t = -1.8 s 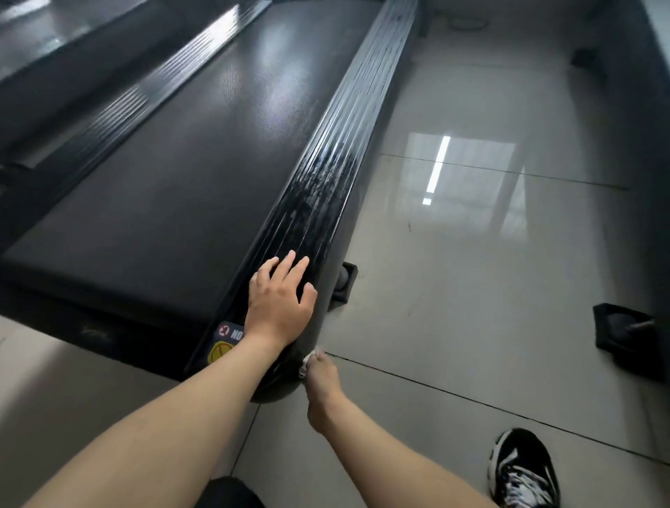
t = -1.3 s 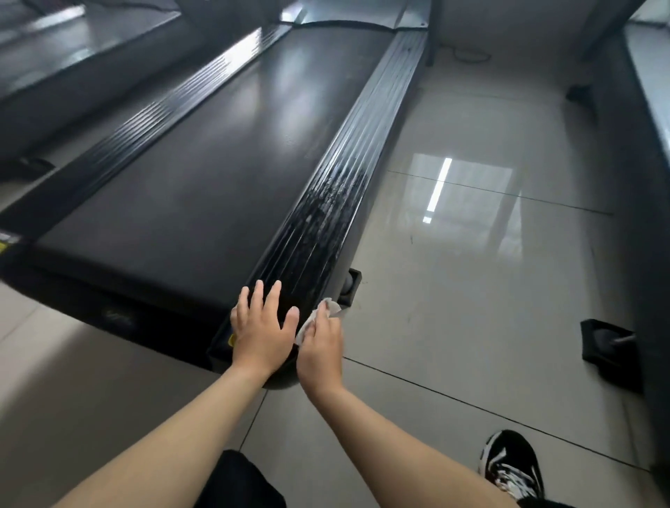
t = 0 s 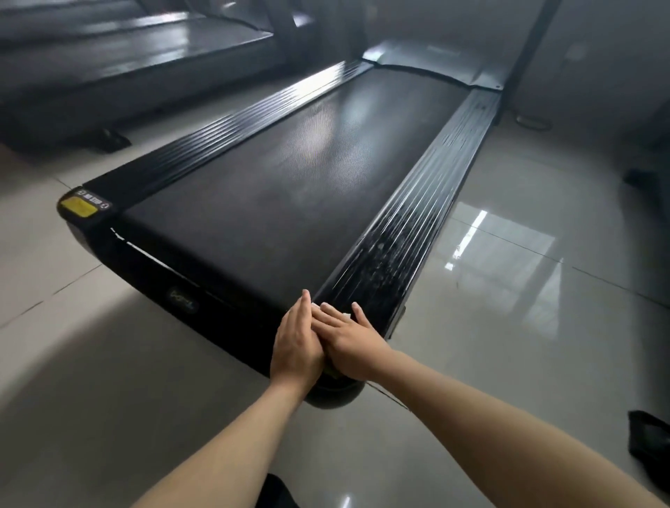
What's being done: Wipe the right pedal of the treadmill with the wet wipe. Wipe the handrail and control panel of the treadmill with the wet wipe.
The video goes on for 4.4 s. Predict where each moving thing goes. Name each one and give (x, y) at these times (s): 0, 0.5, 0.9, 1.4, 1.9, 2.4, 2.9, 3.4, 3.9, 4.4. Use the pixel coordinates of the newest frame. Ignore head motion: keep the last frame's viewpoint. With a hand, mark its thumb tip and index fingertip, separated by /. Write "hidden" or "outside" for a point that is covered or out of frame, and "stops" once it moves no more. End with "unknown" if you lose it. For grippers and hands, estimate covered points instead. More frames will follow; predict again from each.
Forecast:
white wet wipe: (341, 315) (288, 325) (242, 333) (260, 345) (212, 322) (162, 286) (120, 258) (110, 254) (102, 284) outside
left hand: (308, 321)/(302, 291) (285, 354)/(290, 321) (248, 331)/(252, 328) (268, 368)/(279, 344) (226, 347)/(223, 320) (177, 300)/(165, 279) (137, 275)/(135, 260) (128, 263)/(116, 248) (103, 292)/(105, 275) outside
right hand: (321, 340)/(304, 307) (297, 352)/(288, 329) (252, 336)/(246, 329) (255, 316)/(243, 314) (215, 294)/(204, 289) (175, 253)/(168, 248) (150, 242)/(148, 238) (144, 242)/(145, 237) (127, 254)/(128, 257) outside

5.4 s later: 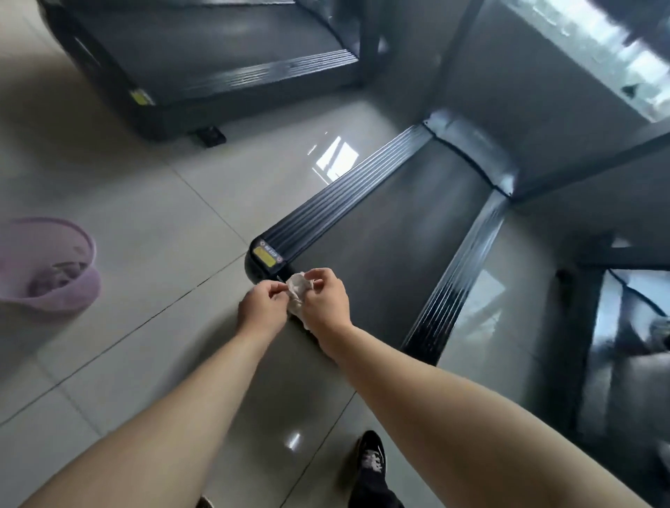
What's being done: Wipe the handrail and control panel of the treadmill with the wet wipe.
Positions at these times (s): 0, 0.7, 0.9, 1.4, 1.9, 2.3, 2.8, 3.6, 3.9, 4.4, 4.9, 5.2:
white wet wipe: (298, 290) (474, 115) (491, 56) outside outside outside outside outside outside outside outside outside
left hand: (282, 291)/(286, 286) (476, 110)/(472, 111) (493, 51)/(482, 61) outside outside outside outside outside outside outside outside outside
right hand: (308, 289)/(303, 277) (479, 119)/(481, 113) (494, 63)/(501, 52) (533, 3)/outside outside outside outside outside outside outside outside outside

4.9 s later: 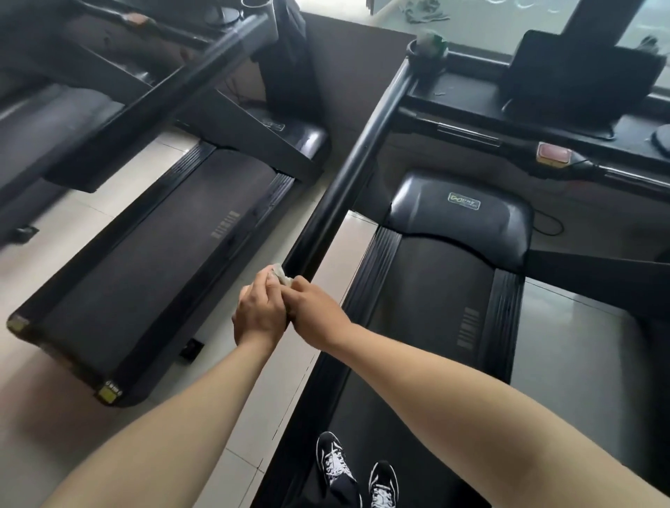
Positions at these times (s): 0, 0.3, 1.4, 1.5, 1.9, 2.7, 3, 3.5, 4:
white wet wipe: (281, 275) (298, 248) (329, 187) (323, 196) (357, 143) (381, 98) (375, 108) (370, 108) (377, 102)
left hand: (267, 276)/(273, 265) (268, 275)/(274, 262) (314, 216)/(314, 209) (317, 205)/(320, 211) (350, 170)/(341, 160) (375, 130)/(366, 118) (379, 122)/(371, 116) (380, 121)/(369, 110) (381, 122)/(372, 109)
right hand: (281, 308)/(268, 299) (317, 266)/(299, 251) (348, 210)/(327, 192) (347, 220)/(326, 207) (375, 161)/(355, 141) (397, 115)/(382, 105) (395, 120)/(381, 115) (384, 127)/(374, 113) (383, 112)/(378, 106)

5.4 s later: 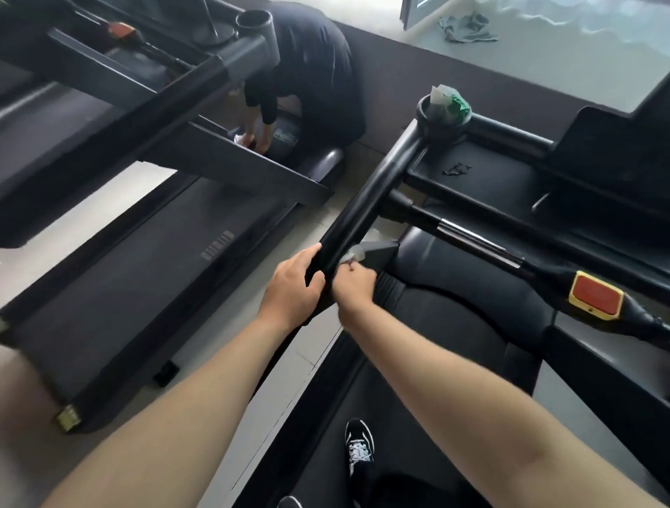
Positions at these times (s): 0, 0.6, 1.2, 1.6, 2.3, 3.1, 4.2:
white wet wipe: (353, 257) (286, 354) (221, 450) (199, 465) (225, 364) (280, 290) (389, 144)
left hand: (316, 274)/(317, 244) (247, 369)/(254, 329) (171, 456)/(182, 415) (154, 475)/(170, 431) (173, 441)/(182, 410) (288, 316)/(276, 304) (379, 183)/(370, 164)
right hand: (344, 265)/(332, 272) (273, 372)/(262, 371) (204, 466)/(193, 466) (199, 482)/(181, 492) (230, 389)/(236, 350) (304, 298)/(284, 281) (392, 149)/(385, 146)

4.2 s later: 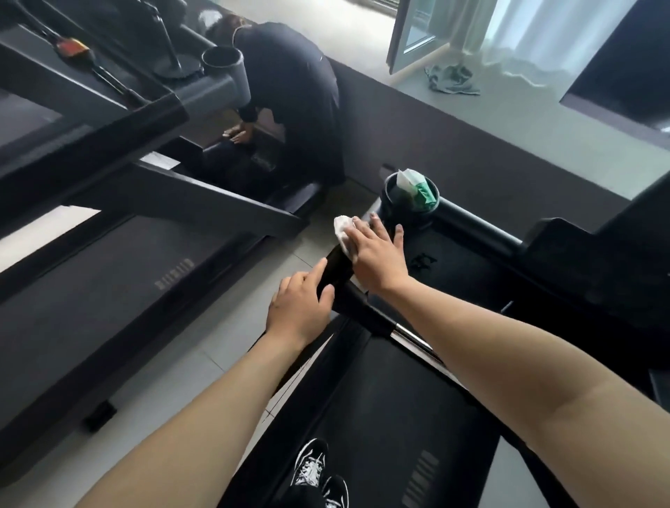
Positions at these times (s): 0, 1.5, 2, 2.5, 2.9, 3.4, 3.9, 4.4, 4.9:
white wet wipe: (344, 231) (384, 249) (395, 245) (420, 287) (386, 262) (403, 274) (478, 307) (443, 257) (420, 228)
left hand: (326, 283)/(320, 255) (373, 246)/(383, 222) (368, 245)/(383, 226) (370, 269)/(375, 260) (369, 270)/(377, 263) (375, 273)/(381, 267) (376, 278)/(383, 268) (402, 252)/(406, 227) (402, 254)/(401, 230)
right hand: (346, 240)/(342, 230) (381, 274)/(378, 267) (393, 260)/(389, 252) (423, 307)/(425, 296) (383, 279)/(383, 278) (404, 293)/(405, 287) (480, 324)/(480, 311) (445, 289)/(447, 259) (414, 261)/(413, 234)

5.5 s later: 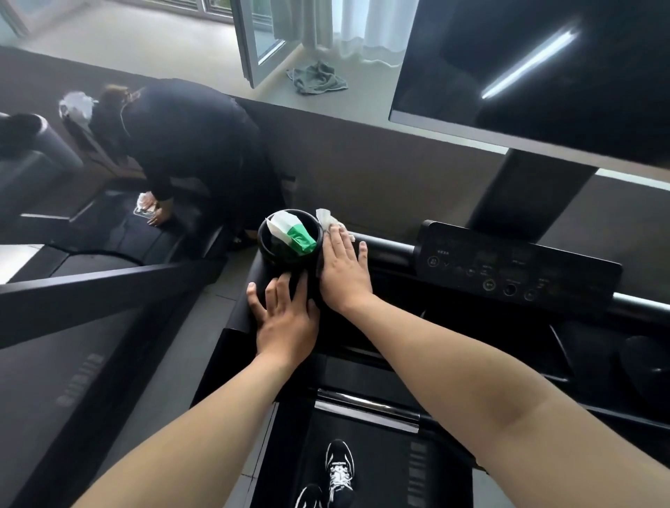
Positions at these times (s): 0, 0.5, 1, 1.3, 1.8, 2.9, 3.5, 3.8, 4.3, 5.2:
white wet wipe: (329, 223) (359, 241) (397, 287) (352, 299) (400, 320) (308, 324) (408, 353) (401, 339) (466, 368) (438, 343)
left hand: (309, 303)/(301, 277) (309, 302)/(307, 273) (313, 303)/(314, 274) (331, 332)/(325, 290) (320, 351)/(314, 320) (290, 348)/(295, 317) (316, 361)/(323, 324) (386, 375)/(391, 338) (378, 378)/(387, 344) (409, 359)/(400, 325)
right hand: (334, 263)/(331, 227) (352, 278)/(359, 241) (389, 307)/(410, 283) (348, 331)/(352, 298) (390, 347)/(402, 317) (306, 347)/(299, 332) (409, 374)/(404, 364) (396, 368)/(390, 359) (467, 384)/(458, 379) (443, 378)/(443, 337)

